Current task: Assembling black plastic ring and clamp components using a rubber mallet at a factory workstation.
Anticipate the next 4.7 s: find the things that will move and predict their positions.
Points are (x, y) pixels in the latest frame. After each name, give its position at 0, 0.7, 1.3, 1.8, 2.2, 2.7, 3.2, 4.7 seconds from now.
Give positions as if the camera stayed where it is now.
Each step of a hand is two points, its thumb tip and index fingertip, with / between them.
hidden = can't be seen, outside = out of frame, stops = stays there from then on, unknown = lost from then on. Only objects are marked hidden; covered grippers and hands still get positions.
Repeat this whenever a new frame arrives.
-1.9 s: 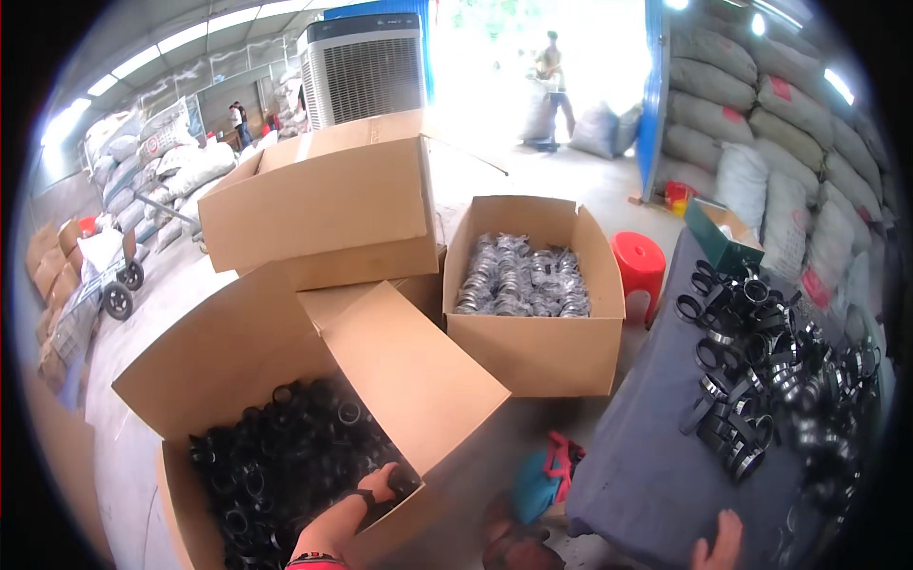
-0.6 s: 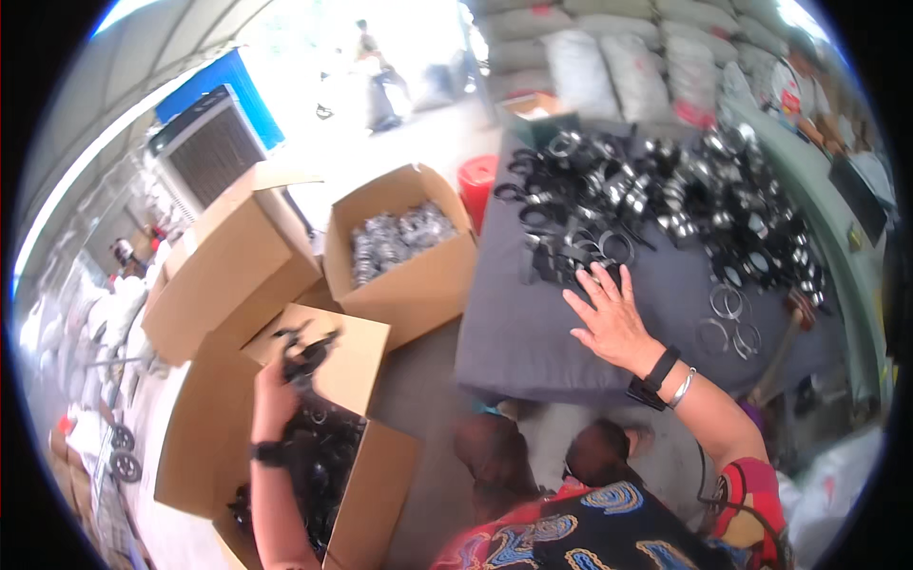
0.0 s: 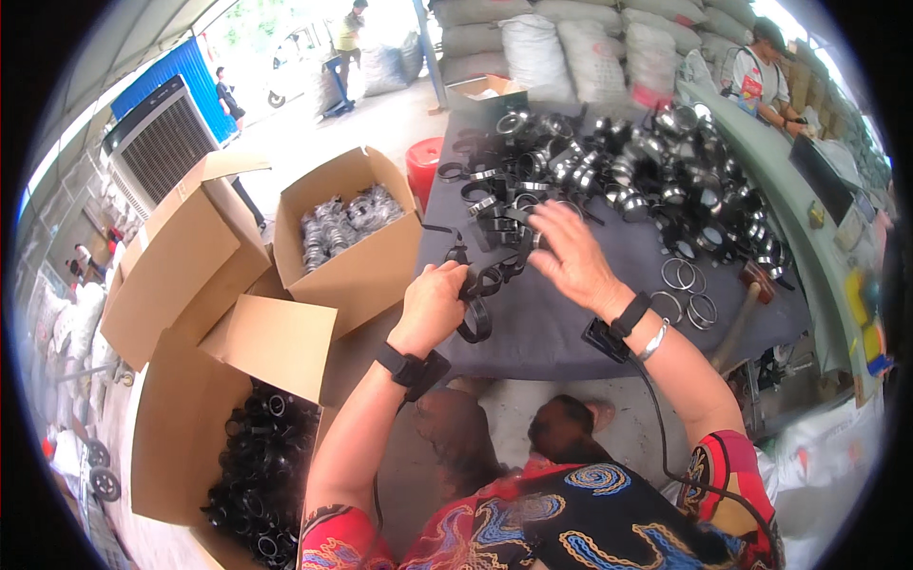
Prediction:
bunch of black plastic ring clamps: (478, 285) (514, 308) (492, 278) hidden hidden hidden hidden hidden
black plastic ring clamp: hidden hidden hidden (469, 330) (533, 346) (529, 351) (528, 350) (525, 360)
silver metal ring: (665, 308) (665, 308) (665, 308) (665, 308) (665, 308) (660, 307) (635, 319) (526, 352)
left hand: (456, 299)/(464, 286) (496, 310)/(503, 281) (477, 312)/(474, 266) (464, 345)/(444, 288) (512, 374)/(501, 358) (510, 380)/(514, 394) (510, 377)/(513, 391) (517, 381)/(521, 393)
right hand: (534, 258)/(536, 216) (544, 323)/(537, 300) (617, 235)/(625, 223) (507, 315)/(509, 304) (547, 346)/(534, 344) (654, 319)/(661, 315) (652, 330)/(654, 331) (549, 368)/(513, 340)

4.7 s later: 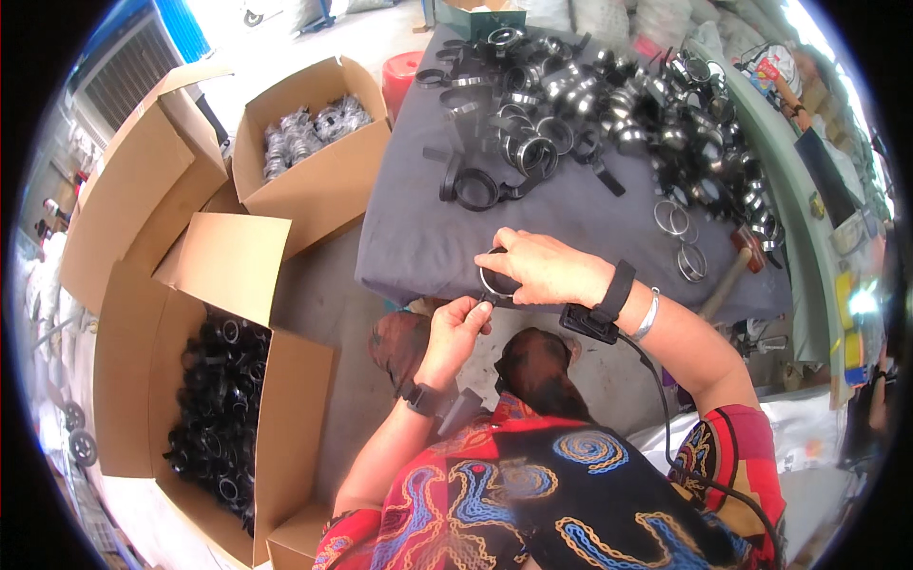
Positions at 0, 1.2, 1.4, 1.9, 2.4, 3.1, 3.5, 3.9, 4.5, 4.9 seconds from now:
black plastic ring clamp: (495, 284) (530, 242) (576, 188) (575, 159) (582, 170) stops
black plastic ring clamp: (449, 174) (449, 174) (449, 174) (406, 178) (505, 279) (497, 272) (492, 272) (493, 270) (480, 282) (479, 282)
silver metal ring: (498, 274) (542, 242) (586, 191) (574, 158) (579, 170) stops
silver metal ring: (669, 217) (669, 217) (669, 217) (669, 217) (669, 217) (670, 217) (607, 247) (564, 258) (481, 271) (479, 275)
left hand: (485, 306)/(488, 321) (437, 232)/(436, 222) (450, 195)/(425, 171) (392, 179)/(395, 193) (450, 246)/(471, 268) (472, 302)/(474, 321) (468, 302)/(472, 318) (475, 302)/(476, 320) (478, 308)/(481, 323) (476, 312)/(482, 324)
right hand: (523, 294)/(484, 260) (546, 266)/(534, 223) (580, 212)/(584, 173) (562, 152)/(585, 126) (496, 273)/(485, 252) (651, 229)/(652, 224) (613, 276)/(609, 256) (576, 278)/(551, 231) (501, 288)/(469, 261) (452, 291)/(443, 256)

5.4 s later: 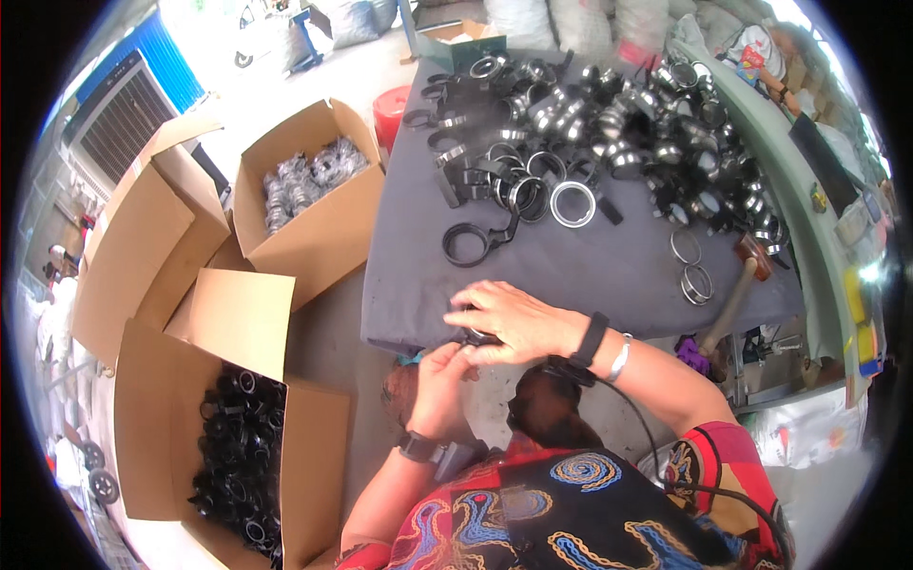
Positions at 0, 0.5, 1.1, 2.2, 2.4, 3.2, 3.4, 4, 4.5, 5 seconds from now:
black plastic ring clamp: (479, 336) (546, 167) (547, 176) (547, 176) (547, 176) (547, 176) (547, 176) (547, 176) hidden hidden
black plastic ring clamp: (466, 244) (461, 259) (455, 277) (461, 301) (491, 311) (487, 328) (490, 327) (487, 262) (483, 199) hidden
silver metal ring: (478, 335) (548, 166) (547, 176) (547, 176) (547, 176) (547, 176) (547, 176) (547, 176) hidden hidden
silver metal ring: (686, 247) (686, 247) (676, 231) (602, 273) (595, 277) (488, 322) (488, 324) (495, 259) (500, 203) hidden
left hand: (468, 349)/(479, 361) (517, 228)/(502, 206) (436, 312)/(432, 304) (460, 343)/(468, 352) (470, 348)/(480, 357) (478, 352)/(483, 363) (483, 352)/(488, 360) (471, 360)/(478, 367) (408, 322)/(412, 306) (289, 408)/(291, 404)
right hand: (474, 359)/(452, 316) (532, 172)/(557, 153) (659, 248)/(656, 247) (598, 295)/(612, 259) (599, 300)/(601, 262) (518, 330)/(468, 313) (487, 337)/(456, 299) (446, 333)/(440, 297) (499, 230)/(482, 182) (571, 134)/(567, 106)

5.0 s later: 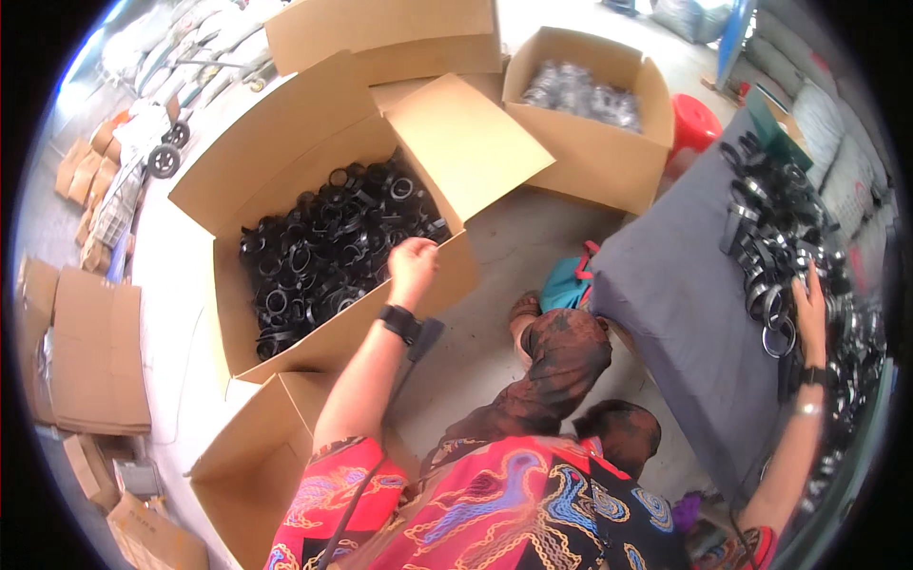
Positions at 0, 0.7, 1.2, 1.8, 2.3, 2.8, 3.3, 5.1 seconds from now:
black plastic ring clamp: hidden hidden hidden (405, 195) (639, 388) (690, 393) (690, 351) (652, 330)
silver metal ring: hidden hidden (765, 455) (772, 424) (772, 435) (772, 435) (771, 427) (713, 391)
silver metal ring: hidden hidden (763, 457) (770, 425) (769, 436) (769, 436) (768, 428) (757, 429)
left hand: (432, 248)/(435, 246) (369, 303)/(365, 303) (395, 285)/(394, 280) (395, 186)/(392, 193) (651, 383)/(655, 374) (633, 434)/(647, 426) (679, 389)/(668, 396) (623, 340)/(616, 354)
right hand: (798, 280)/(809, 259) (785, 337)/(794, 327) (752, 460)/(759, 462) (761, 439)/(771, 430) (643, 400)/(646, 382) (678, 406)/(687, 393) (753, 434)/(756, 431) (693, 399)/(720, 386)

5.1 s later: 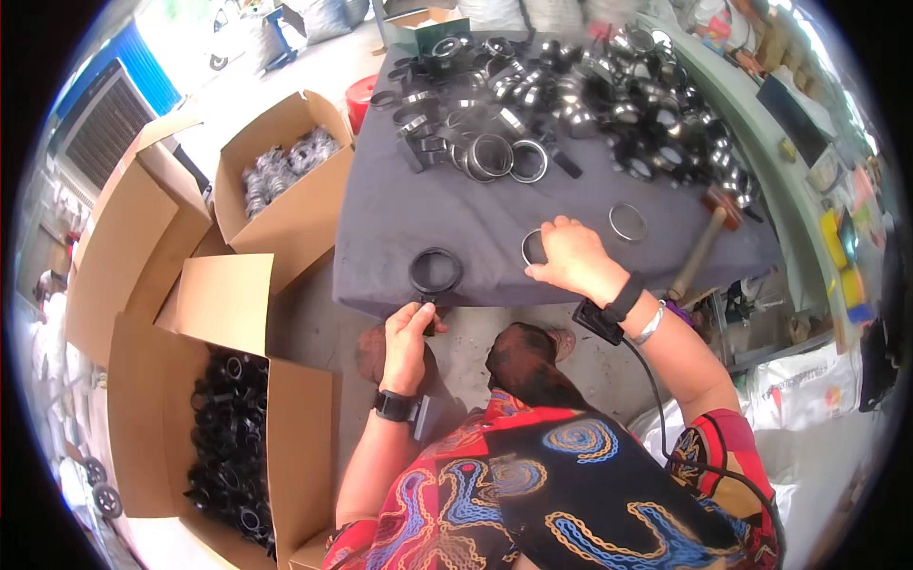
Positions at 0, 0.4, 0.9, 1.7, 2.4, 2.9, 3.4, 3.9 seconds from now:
black plastic ring clamp: (435, 272) (443, 271) (432, 285) hidden hidden (478, 243) (495, 113) (495, 113)
silver metal ring: (538, 248) (471, 237) (430, 275) (426, 276) (423, 278) (484, 240) (495, 113) (495, 113)
left hand: (423, 302)/(432, 317) (429, 305)/(439, 312) (428, 306)/(434, 319) (428, 309)/(439, 312) (428, 304)/(437, 310) (452, 247)/(458, 258) (433, 248)/(437, 246) (435, 255)/(435, 249)
right hand: (534, 272)/(547, 236) (496, 255)/(461, 234) (447, 286)/(418, 270) (400, 298)/(390, 264) (409, 297)/(391, 260) (496, 265)/(466, 217) (485, 133)/(502, 89) (605, 236)/(612, 227)

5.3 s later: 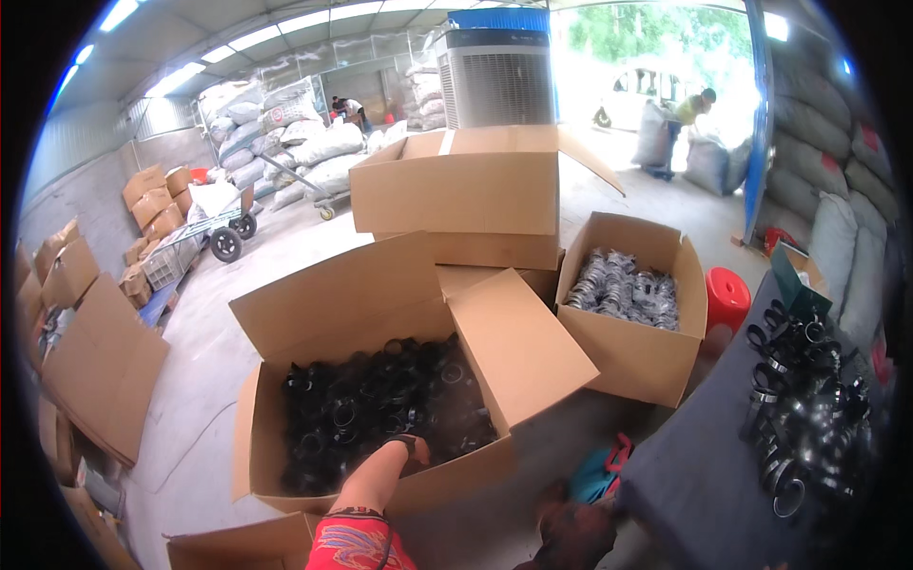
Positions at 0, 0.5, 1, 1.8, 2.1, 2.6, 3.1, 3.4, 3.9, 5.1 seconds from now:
black plastic ring clamp: hidden hidden hidden (620, 510) (681, 568) (698, 534) (685, 532) (685, 534) (688, 536) hidden
silver metal ring: hidden hidden hidden outside outside outside outside (766, 569) (717, 555) hidden
left hand: (425, 465)/(423, 459) (430, 483)/(428, 474) (410, 471)/(404, 463) (591, 477)/(577, 490) (679, 527)/(682, 531) (671, 555)/(657, 569) (657, 549)/(645, 562) (655, 547)/(643, 560) (660, 551)/(649, 564) (673, 557)/(660, 569)

